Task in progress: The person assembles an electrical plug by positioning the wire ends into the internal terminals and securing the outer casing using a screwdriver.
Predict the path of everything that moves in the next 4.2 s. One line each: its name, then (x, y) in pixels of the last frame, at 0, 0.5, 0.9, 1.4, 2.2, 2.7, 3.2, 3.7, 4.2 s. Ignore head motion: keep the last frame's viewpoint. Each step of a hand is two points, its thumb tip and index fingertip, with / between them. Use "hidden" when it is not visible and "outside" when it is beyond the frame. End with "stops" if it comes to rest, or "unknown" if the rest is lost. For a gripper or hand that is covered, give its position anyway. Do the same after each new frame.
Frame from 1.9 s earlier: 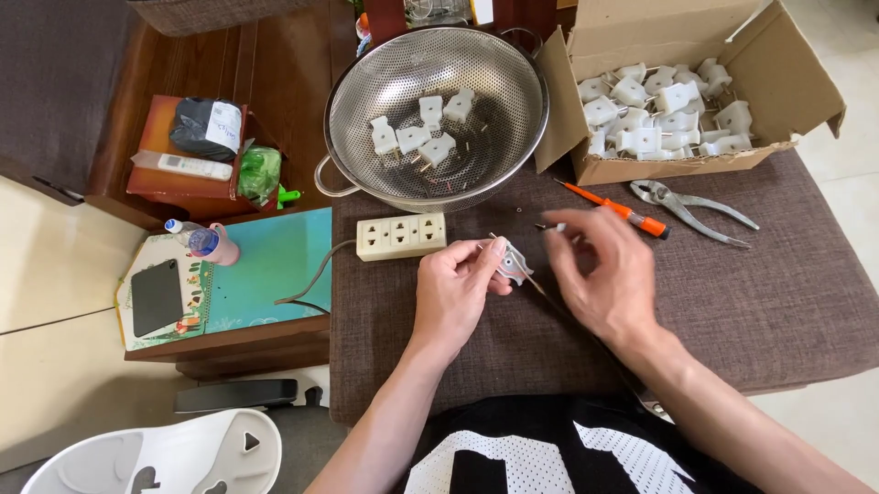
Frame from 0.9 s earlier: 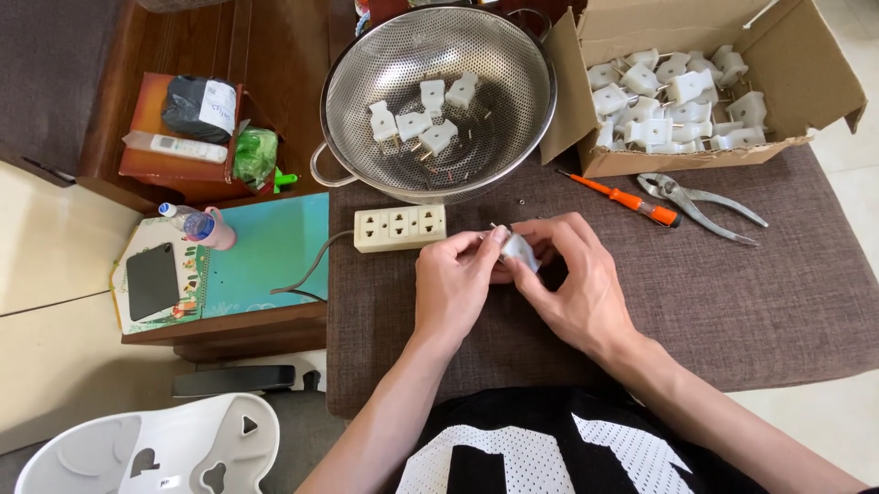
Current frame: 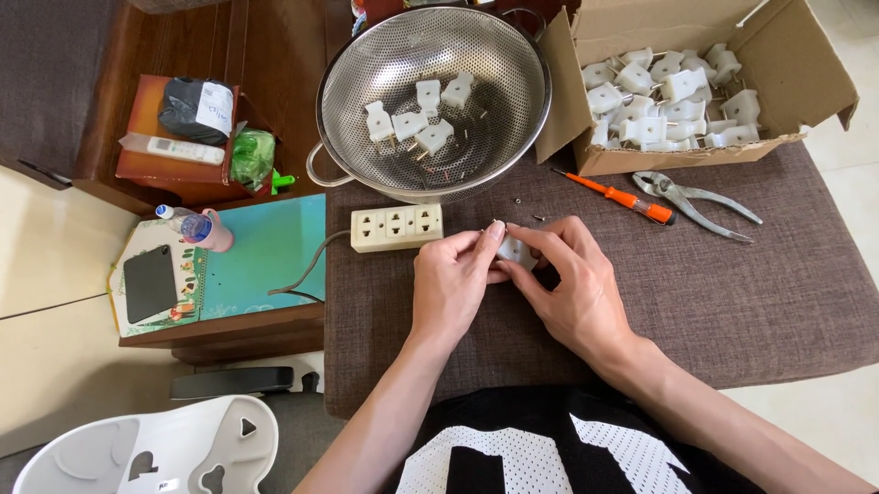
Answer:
white plug cover: (516, 251) (519, 248) (519, 249) (550, 234) (573, 229) (588, 225) stops
left hand: (499, 228)/(508, 242) (496, 230)/(507, 231) (499, 228)/(504, 229) (500, 228)/(505, 229) (507, 242)/(515, 246) stops
right hand: (508, 262)/(512, 230) (508, 257)/(515, 224) (509, 261)/(517, 226) (542, 235)/(551, 207) (520, 254)/(519, 238) (525, 248)/(524, 239) (518, 240)/(523, 235) (521, 243)/(525, 245) (523, 240)/(528, 245)

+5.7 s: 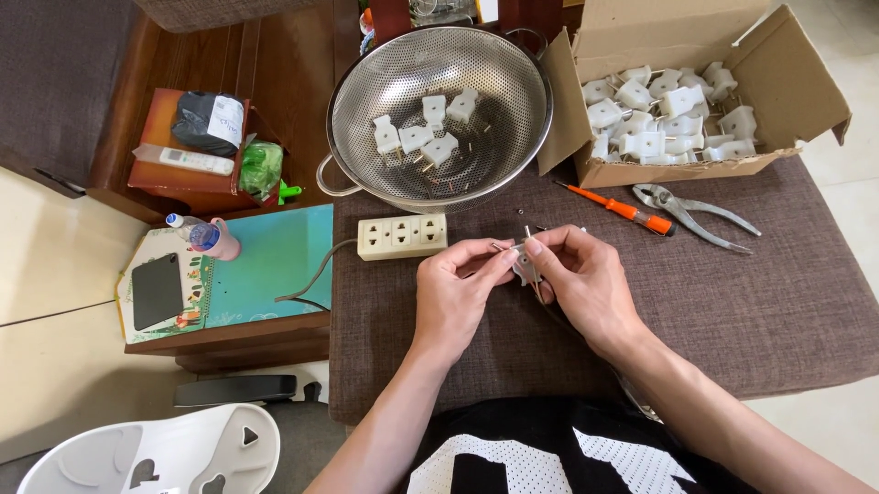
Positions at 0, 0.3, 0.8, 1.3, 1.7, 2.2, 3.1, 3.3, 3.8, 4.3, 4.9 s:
white plug body with attached cord: (525, 266) (523, 270) (521, 268) (520, 270) (519, 274) (520, 276) (518, 278) (518, 278) (515, 280) (508, 260) (501, 251)
left hand: (518, 255)/(512, 247) (519, 256)/(510, 251) (522, 250)/(515, 246) (514, 247)/(517, 245) (514, 250)/(515, 245) (511, 251)/(518, 226) (518, 248)/(515, 260) (520, 246)/(514, 263) (517, 246)/(520, 268) (502, 237)/(509, 248) (491, 229)/(498, 236)
right hand: (530, 241)/(527, 246) (528, 246)/(527, 247) (529, 246)/(525, 247) (529, 252)/(522, 248) (526, 255)/(519, 252) (526, 258)/(519, 255) (528, 259)/(519, 252) (528, 260)/(519, 253) (518, 262)/(512, 255) (516, 262)/(509, 249) (515, 268)/(510, 247)

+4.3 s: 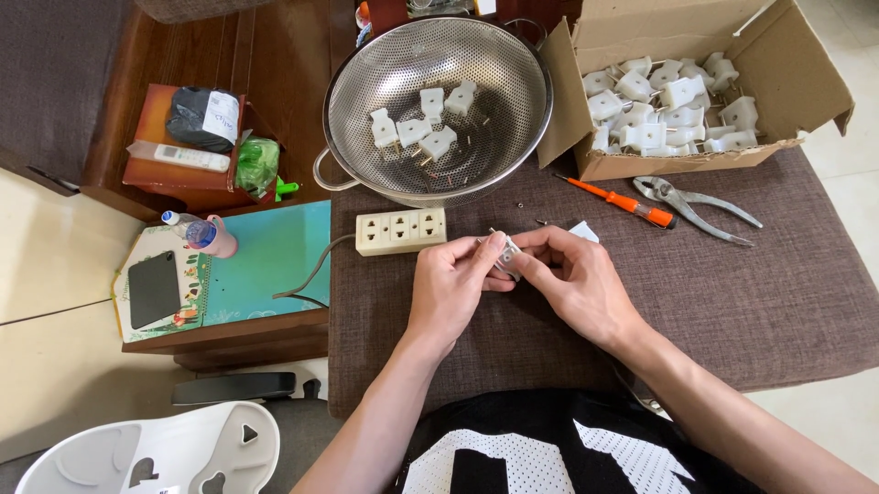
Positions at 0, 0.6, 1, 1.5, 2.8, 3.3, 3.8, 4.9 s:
white plug body with attached cord: (507, 255) (499, 246) (502, 248) (507, 254) (512, 252) (513, 250) (512, 248) (494, 243)
white plug cover: (584, 232) (584, 232) (584, 232) (581, 240) (516, 250) (517, 245) (514, 245) (493, 240)
left hand: (501, 232)/(508, 243) (489, 224)/(497, 231) (494, 225)/(499, 232) (497, 230)/(498, 237) (507, 221)/(509, 243) (516, 254)/(509, 235) (521, 257)/(513, 233) (500, 240)/(504, 231)
right hand: (515, 257)/(508, 244) (515, 263)/(509, 242) (517, 258)/(514, 236) (575, 249)/(585, 219) (504, 261)/(518, 233) (511, 264)/(522, 232) (529, 253)/(519, 243) (524, 246)/(510, 253)

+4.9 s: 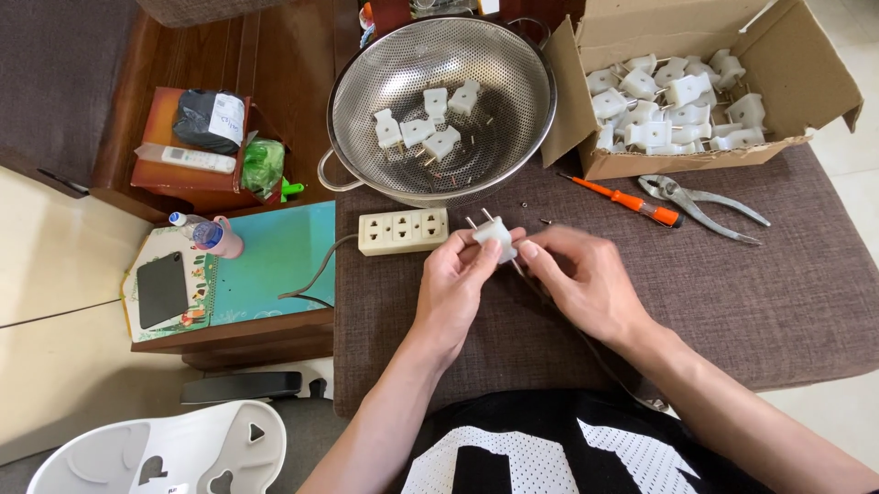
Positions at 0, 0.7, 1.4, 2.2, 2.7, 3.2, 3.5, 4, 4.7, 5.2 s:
right hand: (526, 245)/(512, 251) (533, 236)/(526, 230) (551, 227)/(546, 216) (553, 227)/(545, 216) (553, 228)/(547, 216) (589, 210)/(574, 191) (560, 220)/(554, 193) (535, 235)/(525, 208) (529, 240)/(525, 231) (534, 235)/(537, 225)

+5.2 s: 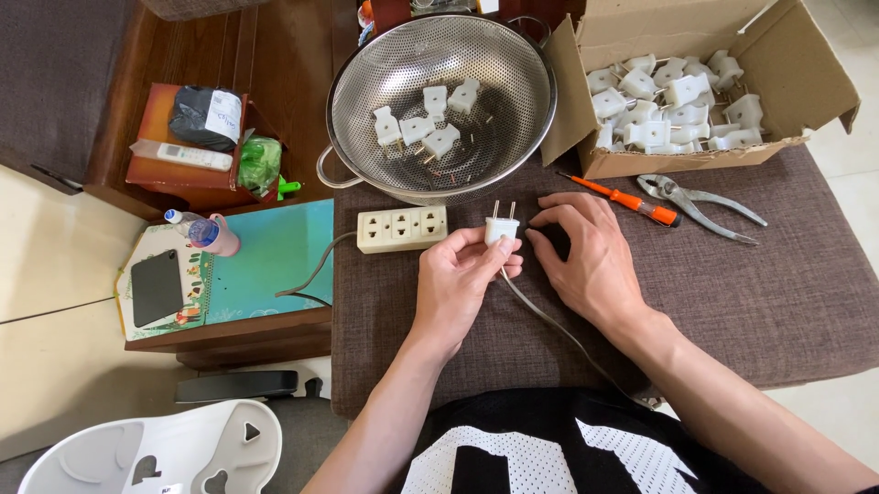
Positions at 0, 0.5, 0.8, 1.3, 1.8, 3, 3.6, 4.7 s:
white plug body with attached cord: (501, 232) (504, 233) (505, 233) (507, 234) (510, 238) (522, 240) (528, 241) (528, 248)
white plug cover: (501, 229) (504, 230) (505, 230) (507, 232) (507, 237) (520, 239) (526, 239) (526, 245)
left hand: (511, 241)/(506, 232) (514, 243)/(505, 233) (515, 243)/(506, 232) (517, 243)/(508, 233) (522, 254)/(517, 231) (518, 252)/(523, 233) (526, 261)/(524, 229) (531, 268)/(529, 249)
right hand: (534, 233)/(537, 224) (531, 242)/(539, 238) (529, 242)/(537, 240) (546, 226)/(550, 226) (527, 243)/(530, 238) (532, 242)/(528, 214) (539, 237)/(532, 202) (530, 241)/(531, 204)

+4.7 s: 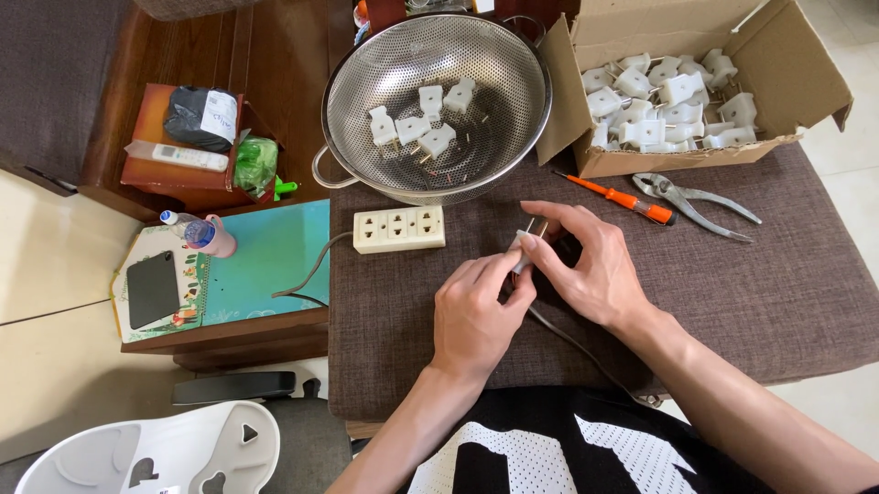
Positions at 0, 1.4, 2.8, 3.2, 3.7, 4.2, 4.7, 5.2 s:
white plug body with attached cord: (523, 247) (500, 232) (508, 239) (509, 238) (508, 238) (510, 237) (514, 239) (516, 241)
white plug cover: (521, 244) (500, 230) (507, 238) (509, 237) (508, 237) (510, 236) (514, 237) (516, 240)
left hand: (526, 267)/(524, 248) (499, 251)/(492, 234) (506, 260)/(505, 243) (506, 259)/(505, 242) (504, 256)/(503, 240) (506, 255)/(504, 240) stops
right hand: (525, 240)/(526, 203) (531, 238)/(524, 227) (518, 250)/(516, 244) (516, 246)/(520, 242) (517, 247)/(519, 243) (519, 245)/(518, 243) (518, 245)/(536, 206) (522, 240)/(522, 209)

